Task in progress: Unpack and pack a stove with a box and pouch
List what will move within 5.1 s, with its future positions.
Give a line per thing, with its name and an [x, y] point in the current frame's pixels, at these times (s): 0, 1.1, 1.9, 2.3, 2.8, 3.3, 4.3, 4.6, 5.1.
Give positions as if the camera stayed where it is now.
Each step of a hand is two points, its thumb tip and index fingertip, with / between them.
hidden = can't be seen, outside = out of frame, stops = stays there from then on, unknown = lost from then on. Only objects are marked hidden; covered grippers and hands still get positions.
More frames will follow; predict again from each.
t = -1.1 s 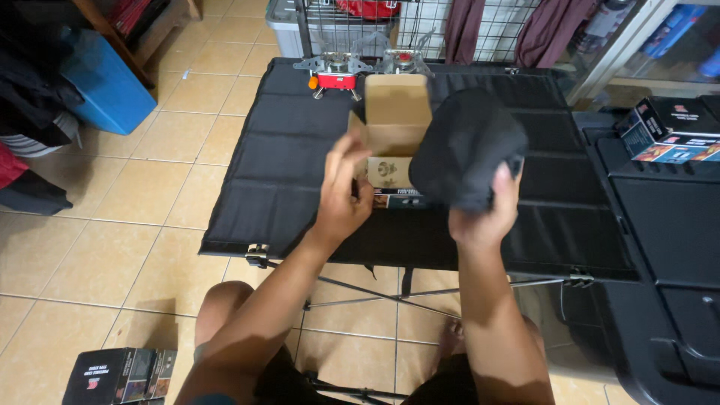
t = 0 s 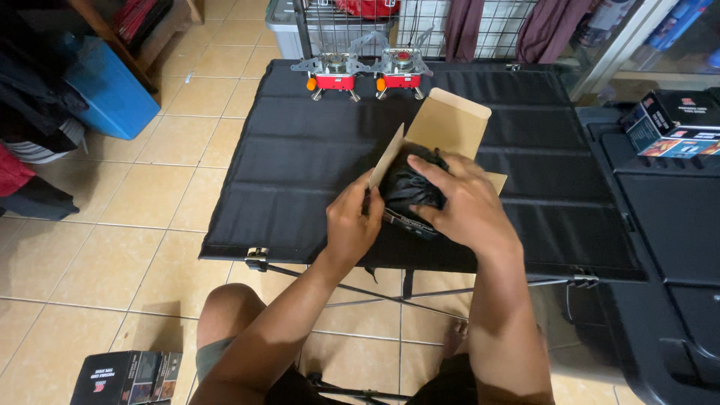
black stove pouch: [409, 182] [413, 190] [431, 181] hidden hidden hidden hidden hidden hidden
left hand: [374, 187]/[378, 175] [384, 190]/[394, 176] [398, 207]/[407, 178] [404, 212]/[409, 176] [424, 229]/[422, 178] [425, 230]/[419, 184] [425, 212]/[429, 171] [430, 208]/[419, 157] [398, 183]/[399, 163]
right hand: [418, 210]/[410, 162] [400, 235]/[412, 170] [501, 167]/[507, 151] [433, 171]/[439, 154] [419, 212]/[438, 144] [422, 209]/[434, 161] [447, 172]/[474, 128] [434, 204]/[435, 162] [432, 198]/[428, 168]

